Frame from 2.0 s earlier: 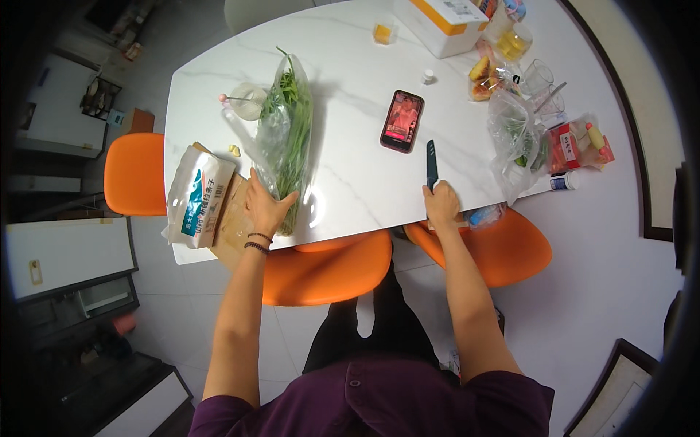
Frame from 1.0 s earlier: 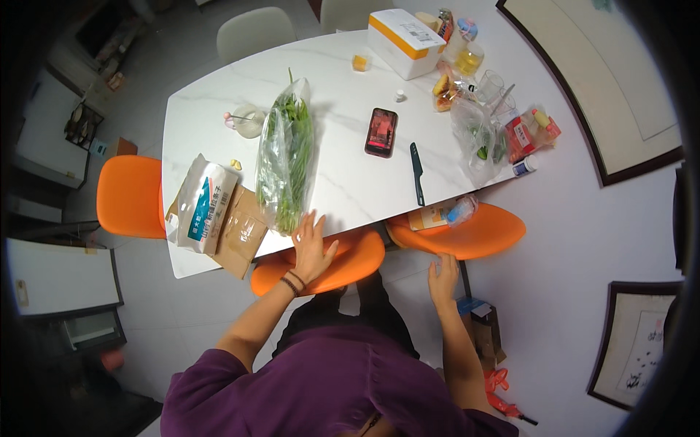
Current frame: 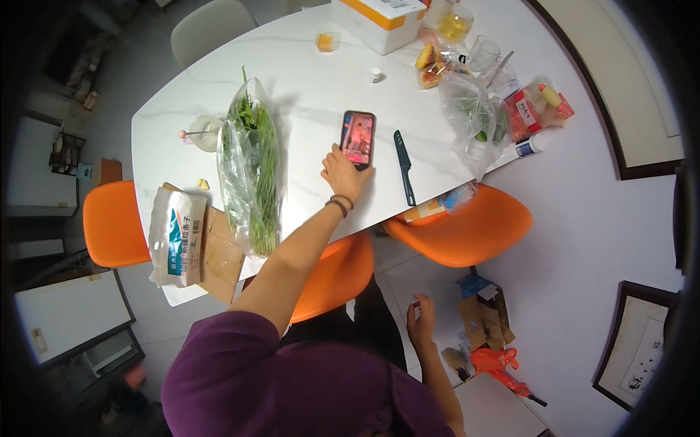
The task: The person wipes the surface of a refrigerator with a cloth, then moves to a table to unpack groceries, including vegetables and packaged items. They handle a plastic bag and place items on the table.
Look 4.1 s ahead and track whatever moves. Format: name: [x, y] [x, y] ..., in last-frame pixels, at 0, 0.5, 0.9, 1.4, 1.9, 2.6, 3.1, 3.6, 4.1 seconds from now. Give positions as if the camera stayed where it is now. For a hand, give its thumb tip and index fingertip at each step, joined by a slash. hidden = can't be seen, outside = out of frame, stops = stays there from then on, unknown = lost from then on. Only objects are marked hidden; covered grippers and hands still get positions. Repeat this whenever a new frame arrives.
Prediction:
clear plastic bag of green vegetables: [250, 166] [250, 166] [250, 166] [250, 166] [250, 166] [250, 166] [252, 160] [274, 175] [431, 319]
left hand: [370, 169]/[335, 146] [343, 129]/[336, 101] [295, 196]/[277, 167] [283, 209]/[243, 181] [285, 243]/[247, 221] [271, 204]/[219, 190] [269, 187]/[240, 183] [282, 212]/[271, 185] [361, 336]/[379, 301]
right hand: [411, 306]/[415, 296] [415, 309]/[418, 299] [414, 327]/[417, 318] [401, 356]/[404, 350] [417, 367]/[422, 361] [414, 345]/[417, 337] [399, 356]/[404, 349] [407, 332]/[413, 322] [516, 322]/[543, 310]

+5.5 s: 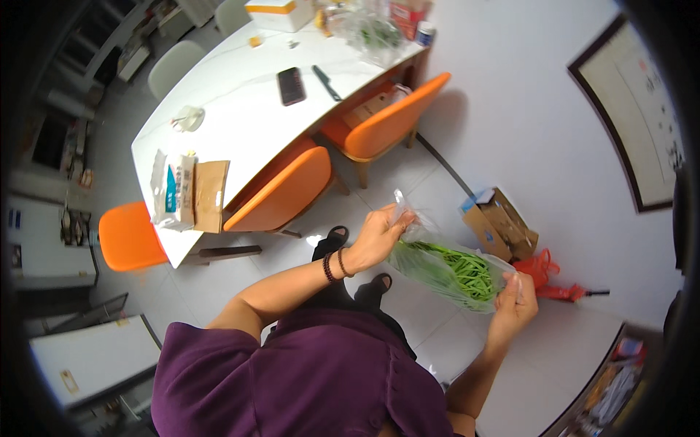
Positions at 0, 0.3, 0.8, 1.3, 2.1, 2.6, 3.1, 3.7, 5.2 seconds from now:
clear plastic bag of green vegetables: [451, 271] [394, 191] [379, 149] [430, 231] [294, 92] [242, 119] [248, 127] [248, 127] hidden
left hand: [412, 213]/[414, 221] [320, 138]/[340, 144] [289, 43]/[310, 40] [407, 122]/[422, 118] [204, 8]/outside [200, 64]/[203, 64] [223, 67]/[202, 56] [542, 221]/[560, 198] unknown
right hand: [514, 275]/[503, 278] [509, 192]/[496, 194] [480, 140]/[473, 155] [504, 260]/[501, 262] [402, 88]/[396, 78] [271, 148]/[278, 126] [379, 196]/[385, 182] [480, 335]/[485, 330] [511, 398]/[512, 396]

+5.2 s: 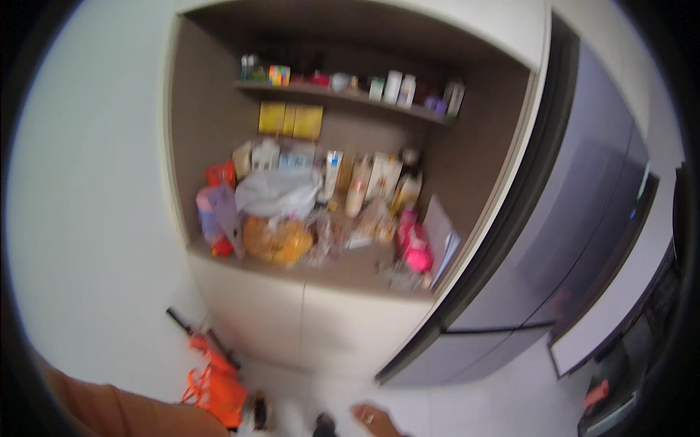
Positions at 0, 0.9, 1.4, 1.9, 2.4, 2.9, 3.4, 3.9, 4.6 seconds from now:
grey striped cloth: [400, 275] [377, 216] [333, 226] [342, 241] stops
white plastic bag with pink print: [279, 191] [279, 191] [279, 191] [279, 191] [277, 190] [289, 166] [279, 192] [295, 187] [305, 193]
right hand: [356, 416]/[351, 413] [377, 294]/[389, 275] [345, 289]/[352, 276] [352, 283]/[355, 271] [303, 203]/[311, 203] [335, 164]/[334, 163] [310, 199]/[310, 191] [326, 198]/[325, 196] [352, 195]/[364, 193]

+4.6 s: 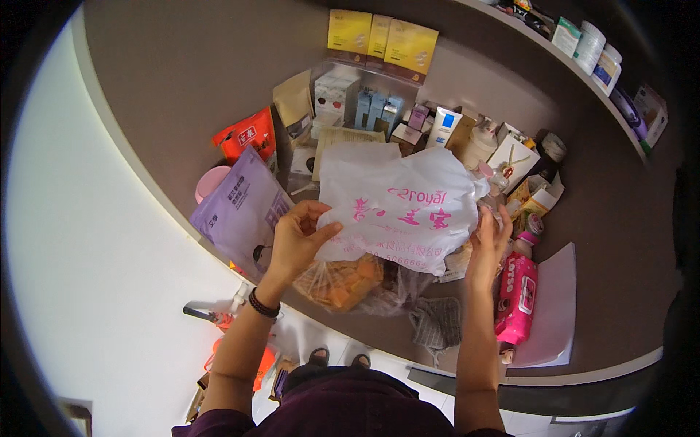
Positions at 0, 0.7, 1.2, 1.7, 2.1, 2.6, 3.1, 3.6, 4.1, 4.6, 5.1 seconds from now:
white plastic bag with pink print: [396, 208] [395, 203] [401, 208] [391, 199] [382, 209] [380, 215] [386, 222] [386, 226] [392, 222] [403, 238] [383, 246]
left hand: [335, 230]/[330, 211] [327, 231]/[313, 199] [314, 247]/[306, 232] [310, 259]/[305, 255] [290, 255]/[291, 264] [291, 263]/[285, 267] [431, 184]/[438, 150] [404, 131]/[388, 135] [379, 147]/[361, 118] [336, 283]/[331, 255] [323, 307]/[339, 288]
right hand: [480, 216]/[497, 207] [441, 150]/[439, 153] [445, 140]/[452, 152] [419, 268]/[448, 253] [414, 277]/[426, 276] [420, 280]/[432, 276] [418, 282]/[428, 279] [435, 291]/[439, 286] [436, 298]/[436, 300] [478, 284]/[511, 256] [400, 188]/[408, 148]

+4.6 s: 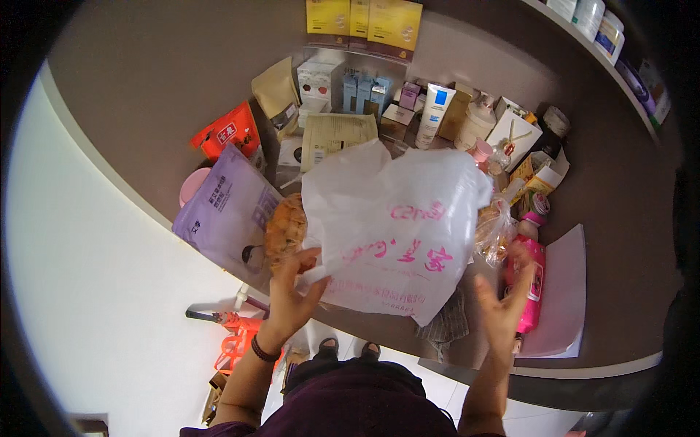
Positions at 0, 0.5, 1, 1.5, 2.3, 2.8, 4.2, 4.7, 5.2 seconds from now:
white plastic bag with pink print: [392, 232] [374, 247] [354, 264] [344, 265] [315, 237] [321, 237] [320, 253] [255, 339] [274, 364]
left hand: [326, 282]/[319, 252] [314, 308]/[328, 288] [273, 273]/[275, 275] [256, 297]/[223, 271] [319, 349]/[276, 316] [241, 327]/[239, 311] [273, 342]/[254, 330] [191, 374]/[198, 381] [264, 311]/[264, 297]
right hand: [478, 276]/[514, 244] [379, 178]/[387, 132] [415, 139]/[442, 100] [445, 260]/[441, 241] [399, 165]/[390, 154] [427, 160]/[419, 145] [403, 274]/[393, 272] [387, 380]/[342, 362] [257, 377]/[248, 358]

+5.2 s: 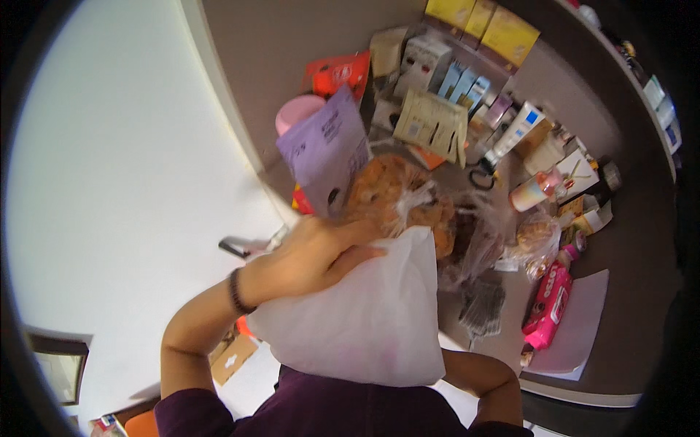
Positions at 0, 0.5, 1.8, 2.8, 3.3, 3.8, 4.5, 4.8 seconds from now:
white plastic bag with pink print: [355, 317] [359, 371] [258, 417] [232, 327] [248, 294] [267, 285] [274, 285] [263, 308]
orange tote bag: [243, 326] [243, 326] [243, 326] [243, 326] [243, 326] [252, 314] [255, 315] [253, 324]
left hand: [368, 257]/[372, 243] [395, 344]/[393, 338] [248, 427]/[245, 414] [284, 388]/[284, 389] [260, 342]/[252, 342] [258, 311]/[254, 313] [282, 334]/[281, 328] [283, 333]/[280, 328]
right hand: [331, 329]/[310, 306] [412, 385]/[385, 340] [259, 387]/[252, 375] [242, 318]/[223, 312] [257, 286]/[241, 282] [270, 282]/[263, 271] [268, 278]/[268, 274] [250, 298]/[255, 300]

